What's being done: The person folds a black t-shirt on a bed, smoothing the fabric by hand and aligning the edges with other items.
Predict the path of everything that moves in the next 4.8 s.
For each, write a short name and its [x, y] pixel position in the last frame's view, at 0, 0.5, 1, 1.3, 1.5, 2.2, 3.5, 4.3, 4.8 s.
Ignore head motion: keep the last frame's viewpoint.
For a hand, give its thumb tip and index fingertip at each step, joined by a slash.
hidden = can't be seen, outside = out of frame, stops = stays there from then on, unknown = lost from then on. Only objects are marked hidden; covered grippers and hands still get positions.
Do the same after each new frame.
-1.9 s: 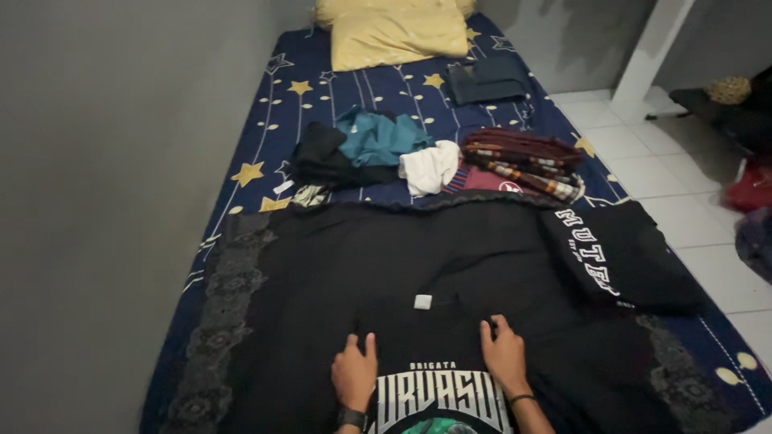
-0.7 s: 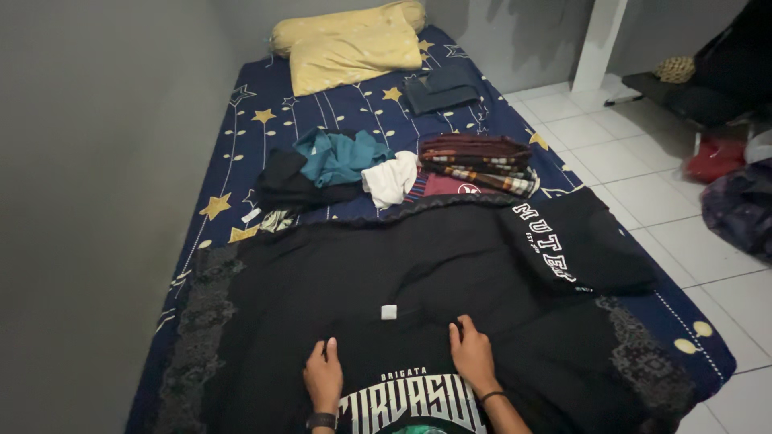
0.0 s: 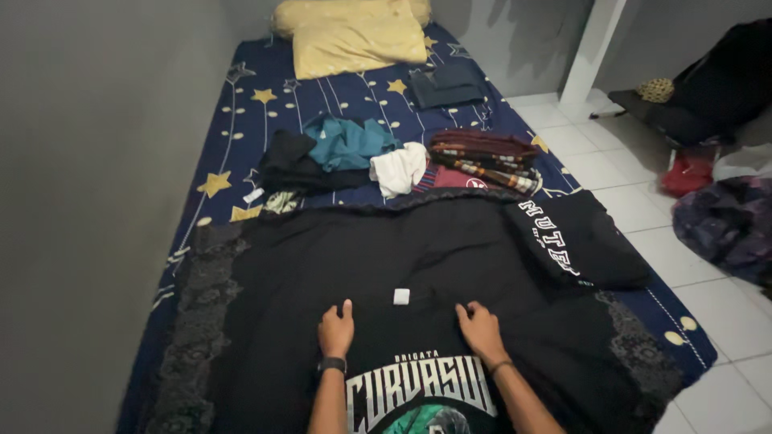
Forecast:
left hand: [348, 299]/[336, 305] [341, 308]/[343, 331] [331, 306]/[338, 334] [338, 308]/[340, 333] [337, 308]/[346, 330] [346, 317]/[349, 339] [353, 408]/[360, 427] outside/[371, 417] [397, 423]/[416, 414]
right hand: [458, 304]/[468, 304] [459, 298]/[467, 309] [461, 297]/[466, 308] [461, 296]/[467, 293] [463, 298]/[466, 299] [464, 305]/[468, 304] [488, 391]/[491, 393] [493, 405]/[485, 407] [496, 405]/[465, 395]

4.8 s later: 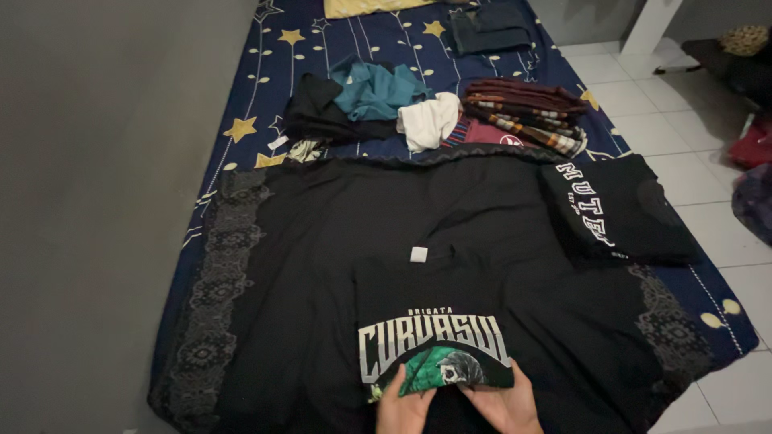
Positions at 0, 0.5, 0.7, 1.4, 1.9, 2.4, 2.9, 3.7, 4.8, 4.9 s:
black t-shirt with CURVASUD lettering and green skull print: [431, 324] [416, 344] [414, 348] [505, 250] [627, 175] [614, 208] [614, 210] [628, 197] [621, 201] [619, 204]
left hand: [401, 362]/[420, 356] [366, 381]/[391, 375] [360, 385]/[383, 372] [449, 248]/[472, 246] [554, 131]/[568, 139] [554, 252]/[550, 243] [412, 301]/[413, 292] [550, 235]/[544, 227] [548, 193]/[536, 183] [523, 201]/[515, 186]
right hand: [501, 354]/[470, 343] [500, 282]/[462, 282] [459, 289]/[456, 287] [580, 222]/[574, 208] [717, 183]/[708, 171] [678, 236]/[689, 228] [630, 242]/[652, 239] [737, 204]/[716, 194] [737, 219]/[758, 214] [694, 202]/[716, 181]

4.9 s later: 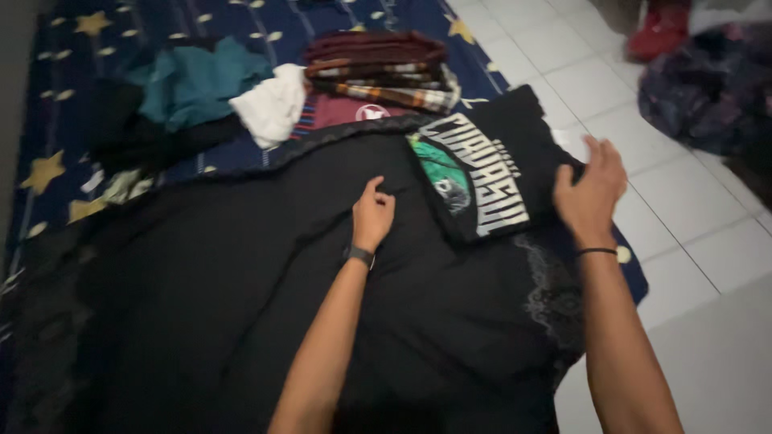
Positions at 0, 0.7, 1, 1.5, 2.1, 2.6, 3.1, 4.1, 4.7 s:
teal garment: [199, 82] [199, 82] [199, 82] [199, 82] [212, 102] [210, 117] [39, 102] [192, 215] [192, 215]
black t-shirt with small colorful print: [135, 136] [135, 136] [135, 136] [135, 136] [135, 136] [135, 136] [140, 138] [150, 141] [106, 101]
left hand: [392, 196]/[381, 177] [181, 314]/[156, 296] [179, 304]/[153, 288] [176, 246]/[151, 235] [184, 124]/[169, 98] [217, 184]/[205, 174] outside [151, 157]/[144, 144] outside
right hand: [568, 170]/[589, 141] [403, 227]/[422, 192] [254, 347]/[254, 308] [223, 365]/[212, 327] [224, 358]/[218, 323] [218, 355]/[210, 320] [217, 366]/[209, 334] [224, 355]/[215, 326] [224, 351]/[213, 320]

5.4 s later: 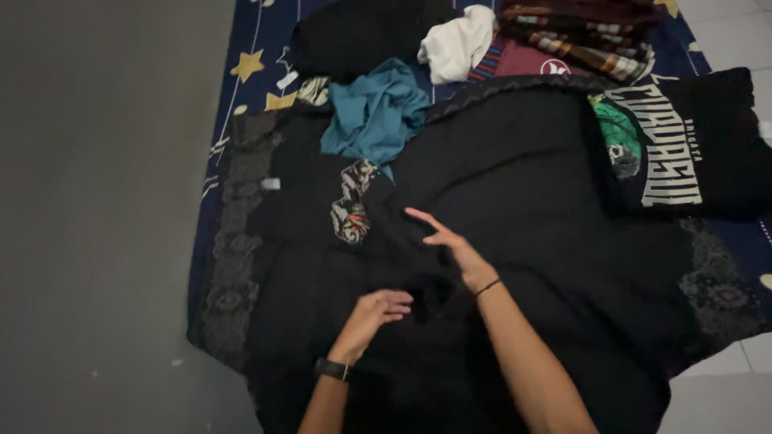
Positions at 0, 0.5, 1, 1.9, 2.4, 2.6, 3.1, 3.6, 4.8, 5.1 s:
teal garment: [375, 113] [375, 113] [375, 113] [375, 113] [375, 113] [375, 113] [374, 119] [295, 131] [283, 133] [283, 133]
black t-shirt with small colorful print: [356, 217] [417, 265] [277, 189] [456, 245] [440, 240] [441, 244] [442, 240] [418, 245] [419, 302] [424, 284]
left hand: [390, 303]/[408, 300] [304, 246]/[327, 227] [81, 176]/[83, 122] [401, 235]/[400, 223] [318, 235]/[304, 229] [321, 251]/[313, 249] [348, 146]/[345, 138] [240, 176]/[199, 147] [275, 301]/[267, 301] [317, 266]/[314, 239]
right hand: [427, 244]/[410, 215] [533, 280]/[483, 250] [500, 231]/[491, 210] [590, 234]/[574, 227] [563, 249]/[587, 215] [599, 249]/[583, 239] [584, 247]/[575, 241] [582, 247]/[574, 242] [571, 269]/[573, 276] [541, 244]/[542, 213]

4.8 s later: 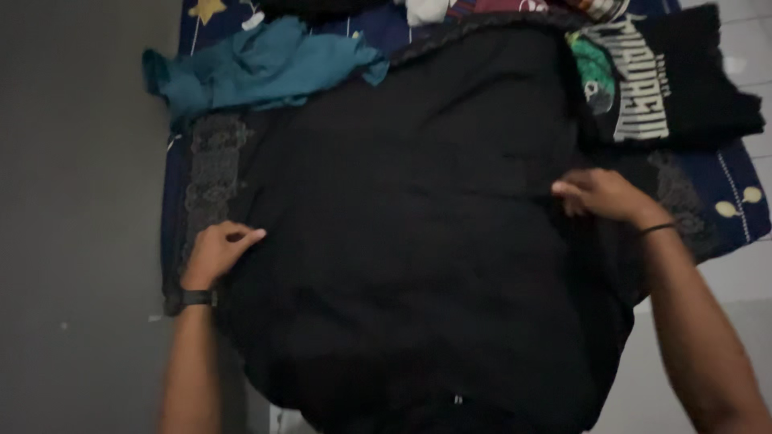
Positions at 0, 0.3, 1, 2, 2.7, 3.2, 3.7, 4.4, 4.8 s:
black t-shirt with small colorful print: [410, 235] [415, 223] [417, 160] [429, 188] [409, 179] [415, 193] [424, 190] [421, 175] [425, 180]
left hand: [267, 237]/[258, 238] [307, 205]/[304, 177] [302, 84]/[278, 61] [275, 235]/[248, 219] [256, 251]/[233, 240] [273, 261]/[251, 266] [241, 265]/[236, 261] [239, 260]/[231, 263] [259, 277]/[252, 283]
right hand: [557, 199]/[558, 208] [529, 178]/[530, 148] [514, 24]/[526, 5] [590, 221]/[614, 207] [543, 257]/[563, 263] [535, 273]/[569, 260] [582, 309]/[592, 340] [596, 180]/[610, 162] [611, 213]/[614, 226]

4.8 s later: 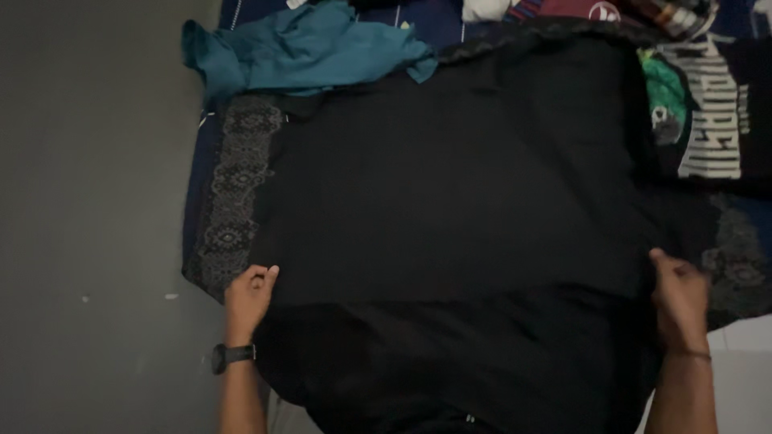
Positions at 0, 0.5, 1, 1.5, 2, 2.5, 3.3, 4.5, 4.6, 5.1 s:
left hand: [277, 270]/[269, 275] [287, 216]/[271, 217] [279, 201]/[267, 196] [294, 251]/[291, 260] [299, 259]/[272, 252] [542, 200]/[542, 169] [311, 170]/[293, 145] [309, 174]/[292, 149] [312, 171]/[295, 145] [516, 199]/[524, 169]
right hand: [655, 252]/[655, 265] [640, 232]/[647, 238] [643, 221]/[652, 221] [626, 284]/[627, 286] [640, 323]/[666, 316] [534, 205]/[545, 173] [572, 194]/[597, 163] [586, 175]/[612, 147] [587, 179]/[615, 149] [570, 185]/[596, 155]

